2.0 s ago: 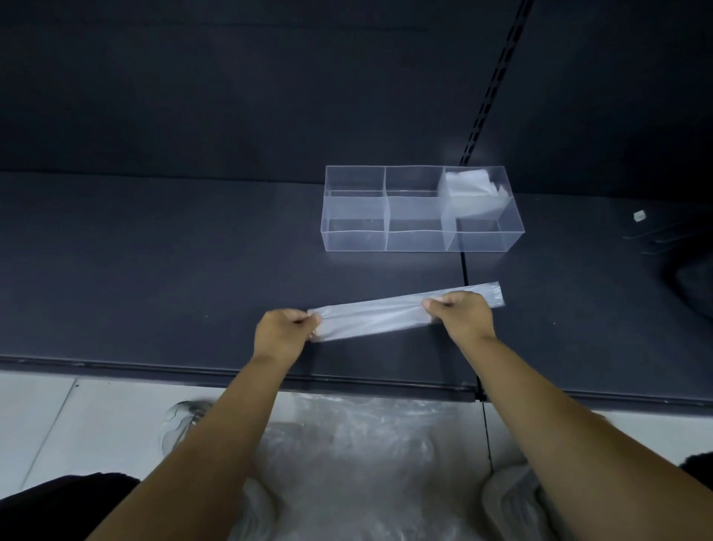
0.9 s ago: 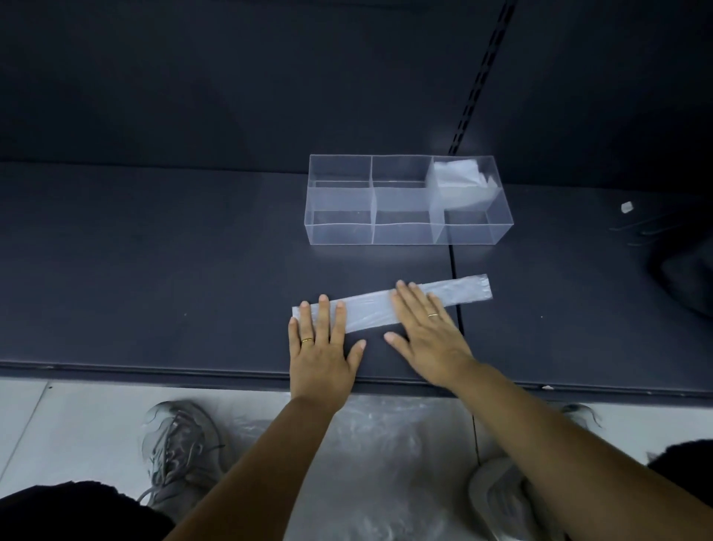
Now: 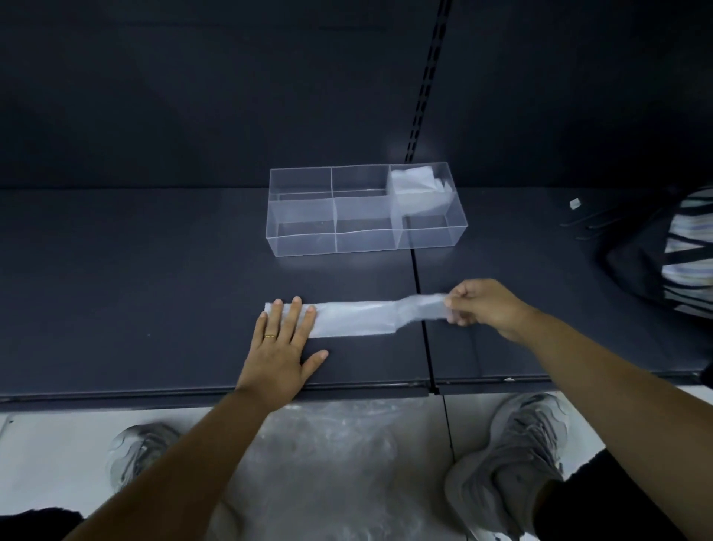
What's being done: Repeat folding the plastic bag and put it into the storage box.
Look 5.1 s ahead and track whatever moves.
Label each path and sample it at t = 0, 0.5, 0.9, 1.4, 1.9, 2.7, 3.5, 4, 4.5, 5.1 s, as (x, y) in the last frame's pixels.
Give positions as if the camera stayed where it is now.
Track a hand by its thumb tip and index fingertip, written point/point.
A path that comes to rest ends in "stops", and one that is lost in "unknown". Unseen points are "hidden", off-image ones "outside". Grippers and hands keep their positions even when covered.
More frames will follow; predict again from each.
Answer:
translucent white plastic bag: (362, 317) (356, 344) (348, 324) (359, 342) (349, 335) (343, 322) (339, 320) (335, 320) (332, 323) (416, 181)
left hand: (325, 345)/(309, 308) (452, 381)/(427, 327) (367, 319)/(388, 315) (333, 311)/(342, 314) (396, 381)/(386, 344) (333, 313)/(340, 315) (342, 334)/(323, 297) (344, 336)/(301, 297) (340, 311)/(304, 288) (364, 229)/(357, 214)
right hand: (446, 301)/(450, 307) (441, 352)/(445, 341) (388, 324)/(374, 332) (389, 356)/(395, 351) (384, 357)/(390, 347) (361, 328)/(362, 319) (351, 320)/(352, 317) (363, 313)/(366, 315) (345, 317)/(350, 308) (428, 169)/(437, 172)

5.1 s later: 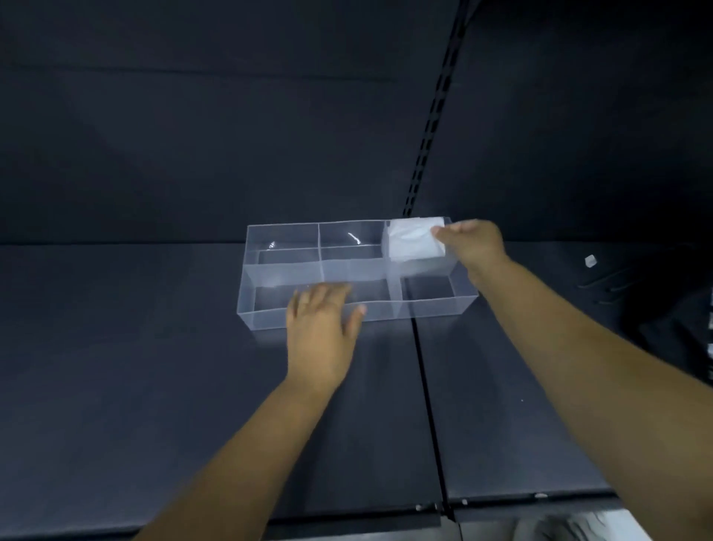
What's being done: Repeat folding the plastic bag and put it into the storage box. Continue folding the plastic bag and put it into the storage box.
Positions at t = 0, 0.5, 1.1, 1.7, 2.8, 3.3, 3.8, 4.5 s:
translucent white plastic bag: (416, 239) (412, 242) (415, 253) stops
left hand: (356, 303)/(347, 283) (367, 338)/(345, 289) (270, 486)/(243, 427) (266, 482)/(246, 427) outside outside/(233, 527) outside outside
right hand: (429, 228)/(439, 232) (431, 233)/(441, 231) outside outside (419, 526)/outside (575, 439)/(568, 469) outside outside

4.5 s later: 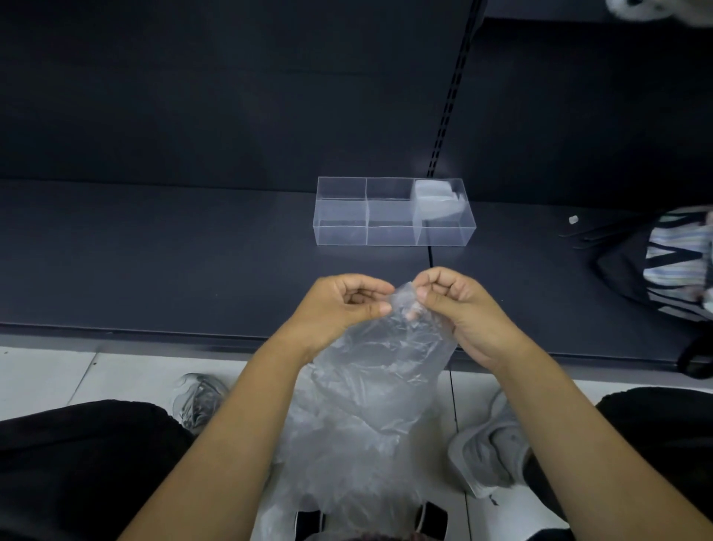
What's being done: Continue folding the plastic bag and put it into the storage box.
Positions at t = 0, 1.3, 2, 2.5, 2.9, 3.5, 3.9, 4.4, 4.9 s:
translucent white plastic bag: (384, 363) (365, 363) (388, 351) (390, 349) (395, 340) (397, 338) (403, 339) (393, 321) (352, 282)
left hand: (391, 309)/(392, 290) (357, 271)/(371, 292) (360, 260)/(357, 264) (386, 276)/(391, 266) (390, 271)/(392, 260) (386, 267)/(392, 258) (382, 264)/(392, 259) (328, 246)/(332, 249) (322, 246)/(317, 257)
right hand: (415, 293)/(411, 289) (419, 278)/(412, 280) (405, 280)/(397, 277) (405, 275)/(398, 275) (398, 270)/(391, 267) (396, 265)/(388, 267) (391, 265)/(386, 268) (418, 301)/(424, 312) (432, 280)/(427, 281)

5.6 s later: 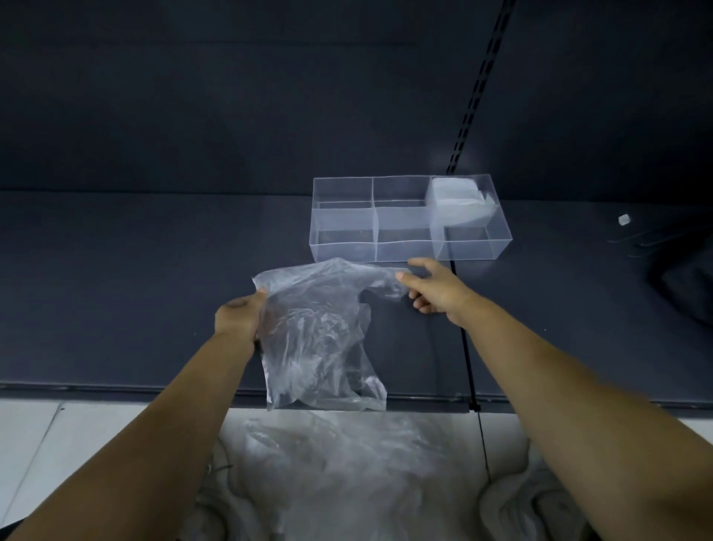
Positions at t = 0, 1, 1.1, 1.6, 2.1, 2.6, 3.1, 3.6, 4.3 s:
translucent white plastic bag: (323, 326) (353, 318) (346, 318) (343, 323) (358, 318) (354, 322) (359, 322) (376, 324) (381, 325)
left hand: (265, 287)/(266, 309) (310, 269)/(302, 281) (305, 267)/(302, 280) (298, 273)/(297, 283) (296, 266)/(298, 275) (295, 359)/(298, 372) (332, 366)/(338, 379) (294, 362)/(292, 374) (325, 383)/(322, 390)
right hand: (397, 272)/(407, 263) (473, 283)/(454, 285) (482, 290)/(462, 284) (483, 275)/(478, 294) (501, 268)/(497, 256) (384, 399)/(394, 394) (414, 363)/(409, 380) (481, 346)/(494, 372) (516, 354)/(514, 339)

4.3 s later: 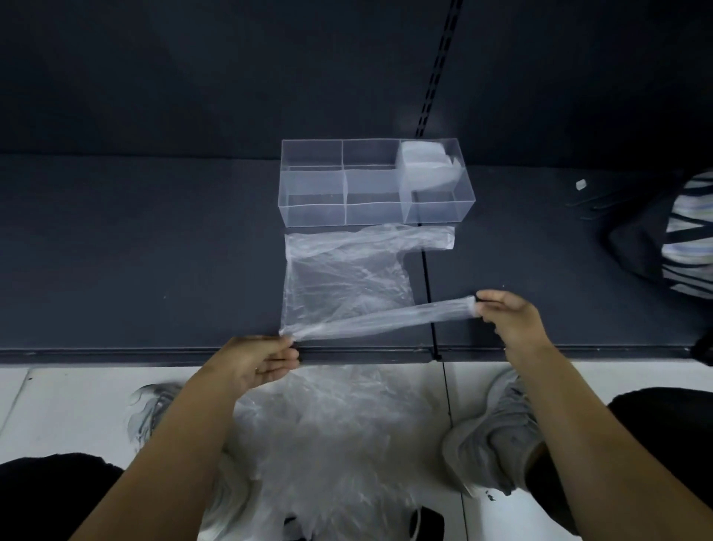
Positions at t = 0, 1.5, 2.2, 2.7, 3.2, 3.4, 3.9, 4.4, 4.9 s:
translucent white plastic bag: (351, 284) (345, 276) (348, 286) (353, 301) (360, 302) (356, 303) (354, 301) (347, 296) (348, 293)
left hand: (296, 339)/(294, 347) (283, 340)/(284, 347) (284, 340)/(286, 348) (279, 269)/(275, 271) (295, 247)/(296, 255) (299, 252)/(297, 254) (284, 246)/(281, 250) (267, 247)/(262, 236) (313, 282)/(291, 251)
right hand: (476, 308)/(474, 295) (466, 259)/(468, 284) (463, 311)/(463, 307) (469, 259)/(471, 259) (453, 236)/(453, 241) (444, 252)/(450, 240) (462, 249)/(460, 241) (447, 237)/(456, 220) (376, 297)/(393, 266)

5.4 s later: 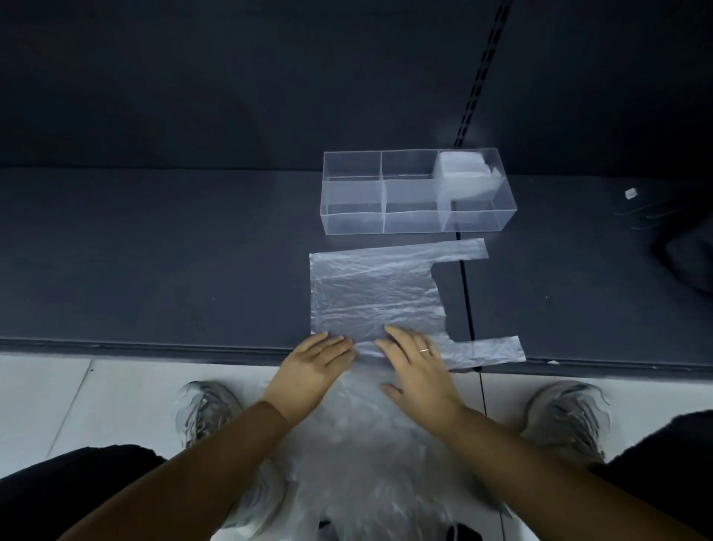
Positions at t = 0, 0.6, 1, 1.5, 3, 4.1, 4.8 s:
translucent white plastic bag: (379, 301) (374, 291) (371, 291) (374, 290) (375, 280) (381, 295) (380, 301)
left hand: (334, 363)/(353, 356) (314, 284)/(312, 282) (313, 263)/(318, 254) (352, 309)/(348, 280) (410, 310)/(389, 274) (392, 289)/(405, 288) (416, 363)/(411, 311)
right hand: (383, 400)/(383, 351) (473, 289)/(470, 298) (465, 280)/(473, 288) (399, 323)/(400, 318) (450, 275)/(450, 253) (408, 323)/(404, 309) (406, 329)/(412, 321)

